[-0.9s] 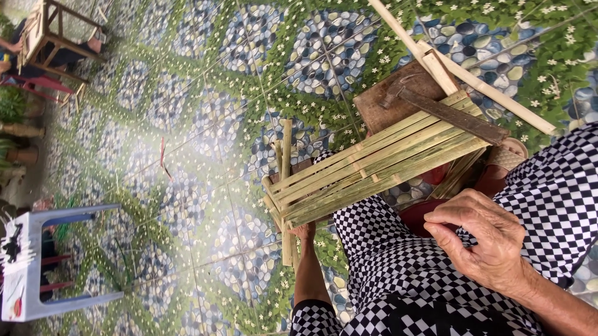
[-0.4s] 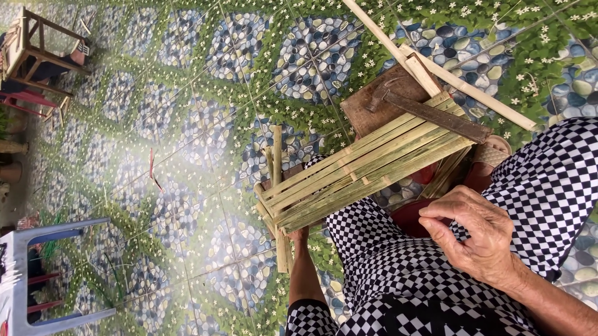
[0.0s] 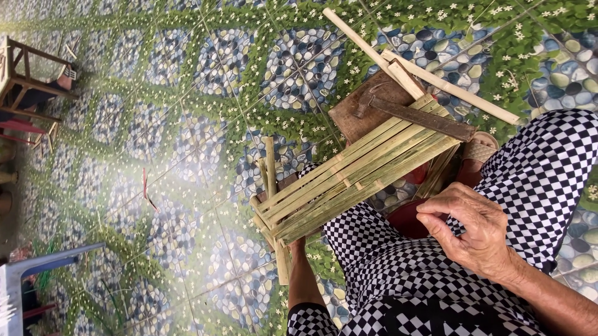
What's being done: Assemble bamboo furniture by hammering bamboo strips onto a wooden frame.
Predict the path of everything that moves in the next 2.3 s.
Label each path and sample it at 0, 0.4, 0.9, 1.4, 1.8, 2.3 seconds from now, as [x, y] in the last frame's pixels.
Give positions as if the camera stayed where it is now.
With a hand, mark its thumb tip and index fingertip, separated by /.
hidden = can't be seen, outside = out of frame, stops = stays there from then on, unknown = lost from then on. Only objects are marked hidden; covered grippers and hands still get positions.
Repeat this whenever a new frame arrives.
left hand: [307, 235]/[301, 235] [299, 238]/[291, 234] [292, 234]/[281, 226] [281, 251]/[277, 244] [253, 263]/[251, 258] [278, 272]/[280, 275]
right hand: [417, 216]/[421, 209] [438, 204]/[441, 199] [469, 182]/[474, 180] [460, 132]/[470, 113] [435, 141]/[448, 117] [433, 145]/[448, 121]

